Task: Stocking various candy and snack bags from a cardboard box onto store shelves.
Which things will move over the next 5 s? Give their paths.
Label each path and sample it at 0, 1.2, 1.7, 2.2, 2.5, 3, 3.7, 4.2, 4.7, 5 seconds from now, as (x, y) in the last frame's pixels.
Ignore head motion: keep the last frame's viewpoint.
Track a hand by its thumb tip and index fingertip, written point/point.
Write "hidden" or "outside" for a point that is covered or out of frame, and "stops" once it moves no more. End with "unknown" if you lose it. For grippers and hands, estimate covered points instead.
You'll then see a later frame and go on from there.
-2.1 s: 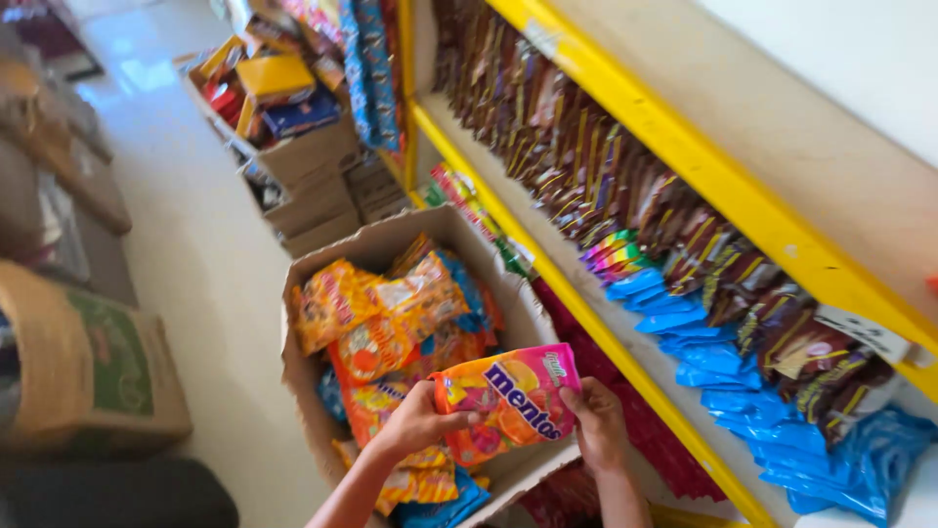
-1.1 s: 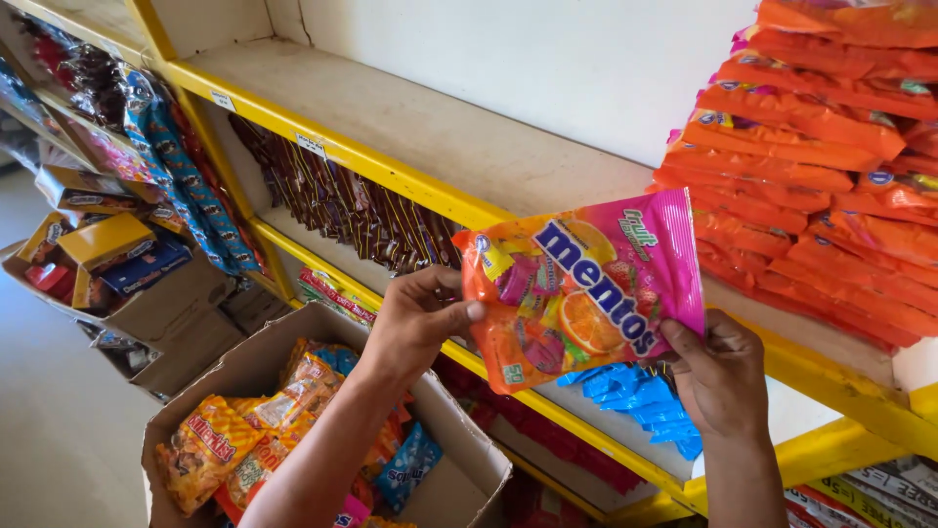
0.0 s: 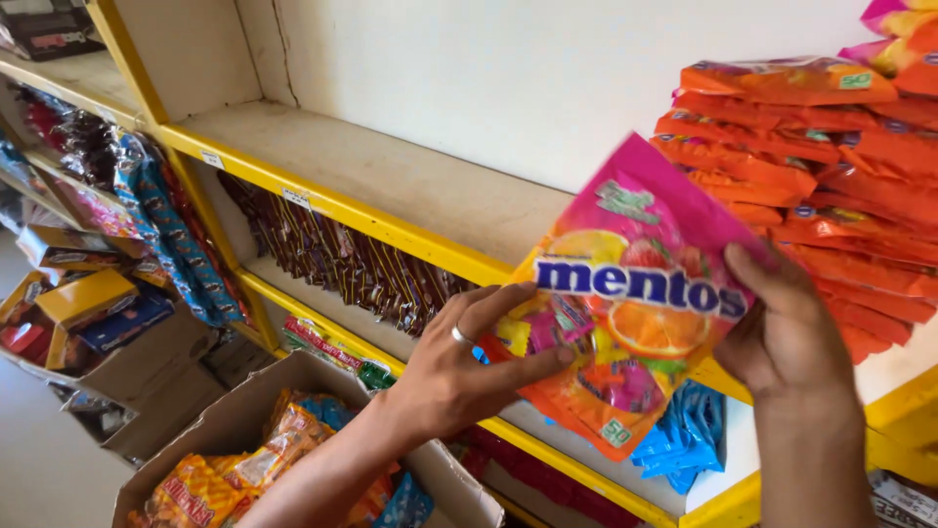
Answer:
pink and orange fruit Mentos bag: (627, 296) (861, 64) hidden hidden hidden hidden hidden hidden hidden (800, 70)
pink and orange fruit Mentos bag: outside outside outside outside outside outside (318, 525) (374, 485) (421, 450) (520, 343)
left hand: (532, 380)/(558, 346) (835, 73)/(815, 29) unknown
right hand: (747, 251)/(728, 237) (839, 101)/(855, 60) (780, 146)/(801, 111) (512, 386)/(516, 378) (380, 486)/(380, 480) outside (341, 501)/(344, 482) (401, 458)/(399, 450) (463, 508)/(479, 445) (565, 434)/(610, 349)

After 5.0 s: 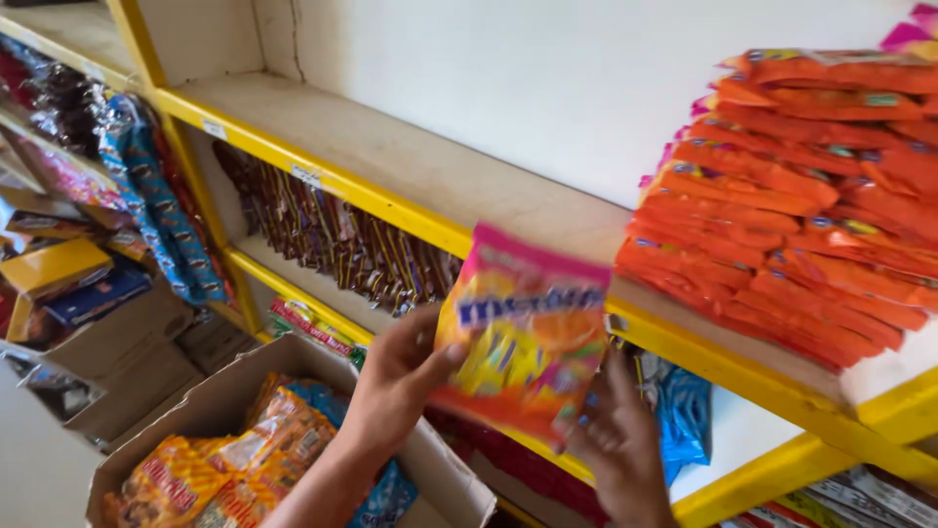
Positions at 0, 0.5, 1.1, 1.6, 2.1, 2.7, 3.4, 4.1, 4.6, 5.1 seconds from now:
pink and orange fruit Mentos bag: (520, 334) (812, 42) (832, 29) (826, 42) (886, 35) (862, 44) (835, 53) (835, 53) (835, 53) hidden
left hand: (461, 344)/(468, 317) (696, 21)/outside outside (810, 25)/(792, 9) (859, 33)/(850, 17) (878, 20)/(858, 5) (666, 106)/(691, 122) (795, 6)/(783, 19) (706, 12)/(693, 22) (488, 206)/(483, 188)
right hand: (563, 424)/(606, 342) (825, 122)/outside (839, 80)/(856, 47) (833, 75)/(842, 43) (759, 133)/(792, 97) (622, 239)/(625, 177) (640, 466)/(644, 440) (643, 523)/(652, 502) outside/(643, 517) (580, 509)/(571, 492)

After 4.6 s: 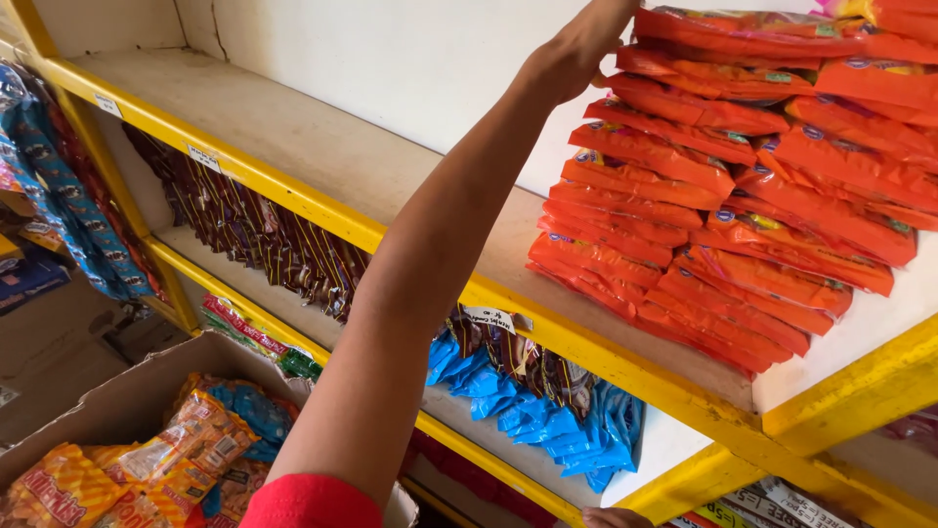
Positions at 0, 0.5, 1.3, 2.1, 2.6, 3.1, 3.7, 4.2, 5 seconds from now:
pink and orange fruit Mentos bag: hidden hidden hidden hidden hidden (355, 500) (294, 514) (276, 514) (396, 374)
blue mint Mentos bag: hidden (320, 453) (324, 466) (227, 513) stops
left hand: outside (414, 195)/(418, 175) (330, 475)/(327, 466) (344, 525)/outside (318, 492)/(326, 493) (317, 496)/(332, 484) (243, 514)/(253, 498) outside/(261, 514) (283, 456)/(311, 391)
right hand: (597, 525)/(591, 512) (514, 511)/(507, 494) outside/(336, 519) (340, 476)/(339, 477) (371, 518)/(372, 521) outside (370, 486)/(337, 486) outside/(308, 520) (471, 416)/(470, 393)

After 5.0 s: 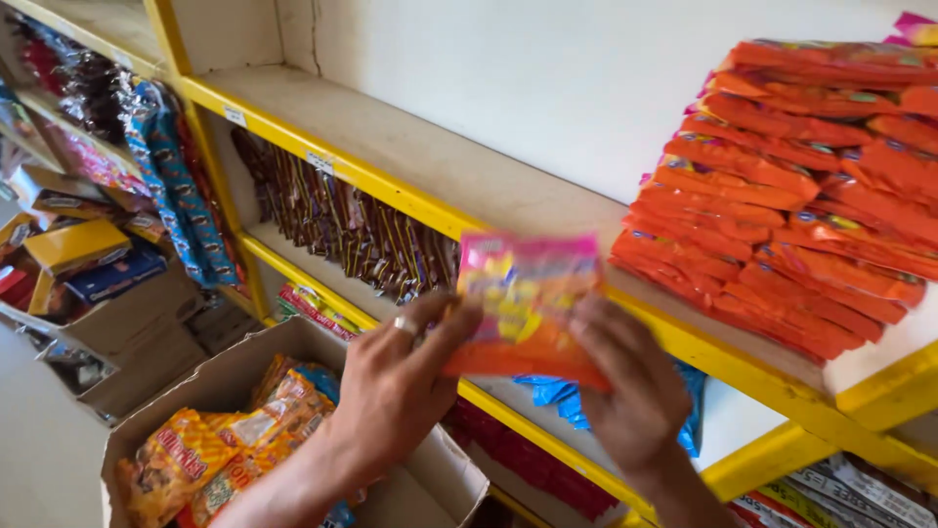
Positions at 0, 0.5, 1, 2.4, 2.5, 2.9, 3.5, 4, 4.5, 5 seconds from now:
pink and orange fruit Mentos bag: (528, 308) (796, 36) (806, 12) hidden hidden hidden hidden hidden hidden hidden
yellow striped Butterkist bag: outside outside outside outside outside outside (304, 462) (288, 468) stops
yellow striped Butterkist bag: hidden hidden hidden hidden hidden hidden (349, 451) (371, 466) stops
left hand: (445, 365)/(476, 313) (658, 80)/(716, 13) (719, 12)/outside unknown
right hand: (575, 342)/(583, 318) (877, 74)/(878, 32) (869, 56)/(887, 18) (560, 384)/(559, 371) (508, 411)/(508, 397) outside outside/(401, 524) outside outside outside

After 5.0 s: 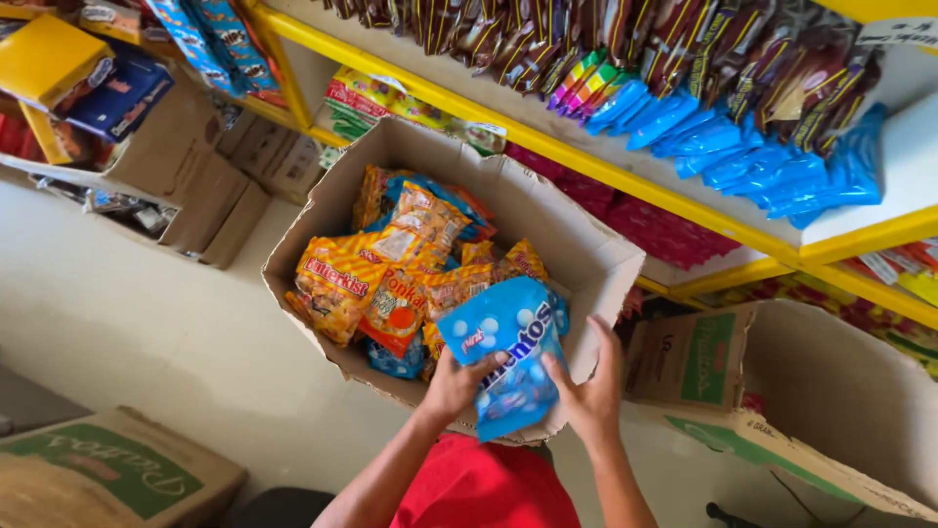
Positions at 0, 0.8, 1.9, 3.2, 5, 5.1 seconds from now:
blue mint Mentos bag: (504, 356) (546, 363) outside outside hidden hidden
left hand: (504, 357)/(503, 336) (535, 370)/(536, 347) outside outside (570, 168)/(569, 140) (527, 209)/(526, 189)
right hand: (554, 354)/(578, 329) (566, 372)/(566, 350) outside outside unknown

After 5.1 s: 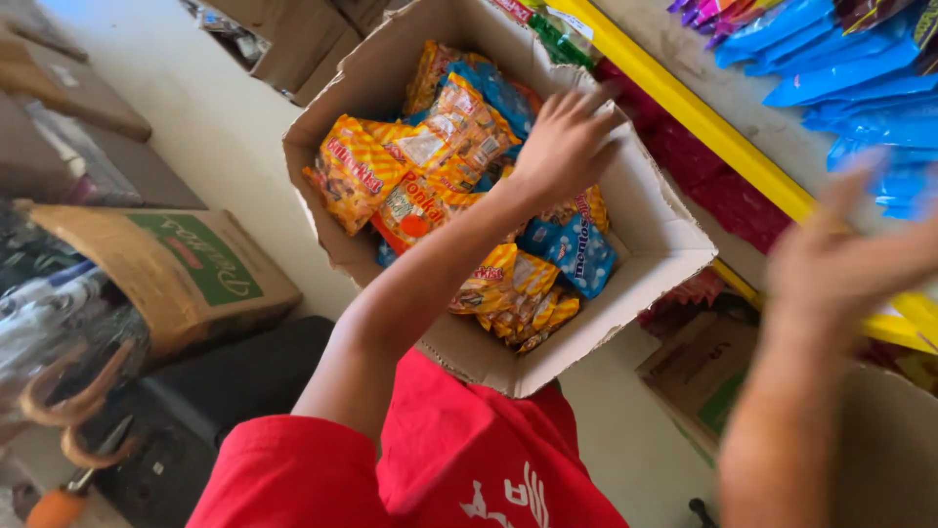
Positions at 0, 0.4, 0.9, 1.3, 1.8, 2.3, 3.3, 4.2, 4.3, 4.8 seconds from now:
blue mint Mentos bag: (572, 251) (577, 269) (578, 262) (599, 215) (593, 240) (719, 245) (735, 261) outside outside hidden
left hand: (622, 151)/(632, 122) (566, 268)/(559, 262) (568, 280)/(570, 268) (546, 229)/(560, 210) (604, 187)/(587, 180) (688, 232)/(694, 206) (731, 232)/(746, 212) outside outside unknown
right hand: (791, 189)/(854, 158) (576, 283)/(569, 280) (593, 279)/(571, 272) (621, 246)/(614, 230) (676, 279)/(668, 217) (728, 271)/(768, 229) (760, 267)/(782, 247) outside outside unknown

